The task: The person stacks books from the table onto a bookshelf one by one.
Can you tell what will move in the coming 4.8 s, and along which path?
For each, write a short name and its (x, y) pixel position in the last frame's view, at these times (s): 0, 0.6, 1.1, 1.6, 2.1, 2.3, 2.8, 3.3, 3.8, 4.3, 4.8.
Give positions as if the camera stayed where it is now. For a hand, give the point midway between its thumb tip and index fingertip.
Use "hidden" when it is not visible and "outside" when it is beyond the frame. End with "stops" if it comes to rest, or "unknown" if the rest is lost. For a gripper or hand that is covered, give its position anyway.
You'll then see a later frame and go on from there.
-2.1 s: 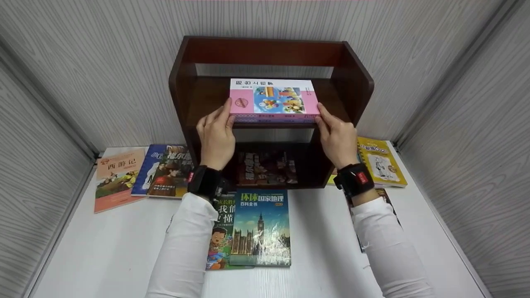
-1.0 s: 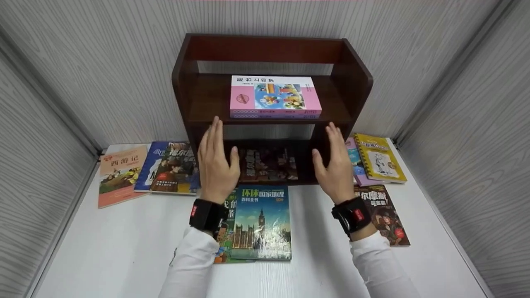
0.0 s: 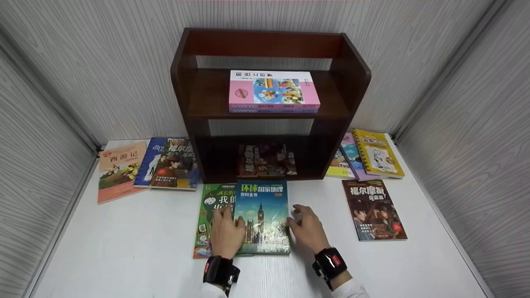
teal geography book with Big Ben cover: (261, 216) (262, 216) (264, 216) (266, 210) (269, 200) (271, 196) (270, 199) (280, 212) (275, 206) (269, 198) (269, 199)
left hand: (232, 205) (235, 210) (239, 206) (239, 204) (240, 200) (240, 201) (237, 198) (249, 209) (235, 202) (230, 199) (238, 198)
right hand: (287, 207) (280, 216) (281, 215) (280, 214) (283, 209) (287, 207) (301, 197) (307, 196) (317, 190) (306, 201) (299, 205)

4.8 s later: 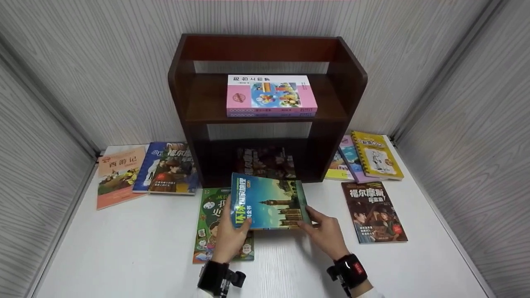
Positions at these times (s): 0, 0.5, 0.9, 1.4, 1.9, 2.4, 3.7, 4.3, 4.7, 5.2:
teal geography book with Big Ben cover: (267, 203) (268, 185) (268, 172) (267, 167) (265, 163) stops
left hand: (237, 202) (242, 188) (241, 176) (240, 174) (237, 173) (234, 171) (235, 173) (229, 186) (229, 197) (221, 215)
right hand: (299, 208) (295, 195) (292, 180) (288, 175) (288, 173) (295, 176) (294, 174) (294, 183) (286, 198) (267, 222)

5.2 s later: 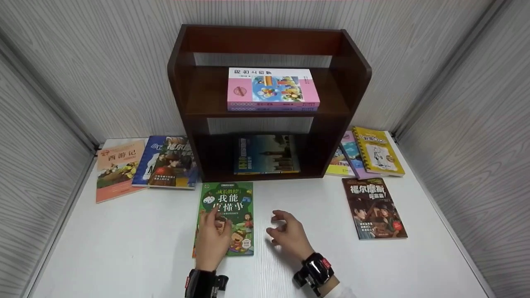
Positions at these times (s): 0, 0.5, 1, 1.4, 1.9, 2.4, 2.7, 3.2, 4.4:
green cartoon children's book: (225, 218) (225, 218) (225, 218) (226, 217) (228, 218) (233, 215) (240, 212) (252, 202) (282, 226)
left hand: (221, 209) (205, 226) (204, 229) (203, 227) (202, 222) (214, 221) (221, 221) (233, 223) (240, 226)
right hand: (267, 217) (253, 234) (248, 236) (248, 235) (252, 233) (255, 231) (262, 226) (281, 214) (316, 199)

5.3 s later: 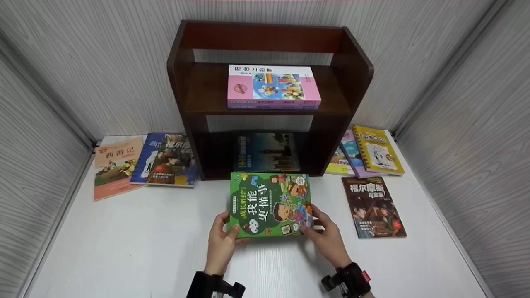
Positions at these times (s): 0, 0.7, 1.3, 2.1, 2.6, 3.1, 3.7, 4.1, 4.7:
green cartoon children's book: (271, 204) (275, 186) (271, 169) (267, 160) (265, 155) stops
left hand: (233, 214) (244, 190) (244, 174) (237, 167) (235, 166) (234, 165) (236, 170) (236, 170) (234, 162)
right hand: (302, 210) (305, 197) (297, 178) (290, 168) (293, 165) (294, 164) stops

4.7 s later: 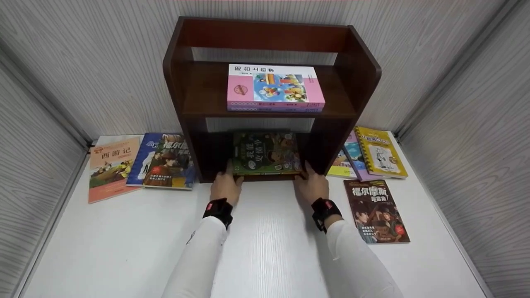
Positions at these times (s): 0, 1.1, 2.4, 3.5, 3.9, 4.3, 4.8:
brown Sherlock Holmes book: (376, 210) (376, 210) (375, 211) (371, 215) (350, 210) (319, 214) (288, 220)
left hand: (234, 163) (238, 191) (254, 225) (251, 219) (249, 217) (252, 210) (255, 199)
right hand: (296, 163) (317, 186) (378, 210) (382, 212) (362, 205) (333, 209) (303, 210)

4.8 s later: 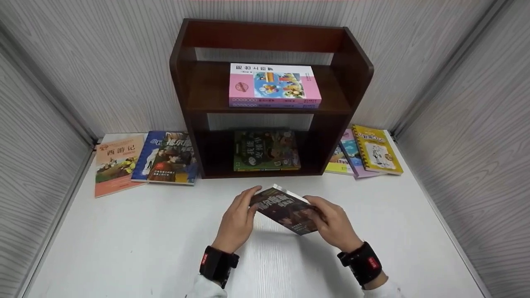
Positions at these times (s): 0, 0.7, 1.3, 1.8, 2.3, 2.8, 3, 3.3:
brown Sherlock Holmes book: (287, 210) (275, 189) (275, 181) (274, 179) (280, 149) (281, 104) (278, 95) (276, 89)
left hand: (256, 191) (232, 185) (232, 179) (233, 175) (240, 160) (239, 115) (239, 103) (239, 96)
right hand: (301, 201) (312, 182) (310, 179) (299, 190) (310, 162) (310, 116) (307, 105) (303, 98)

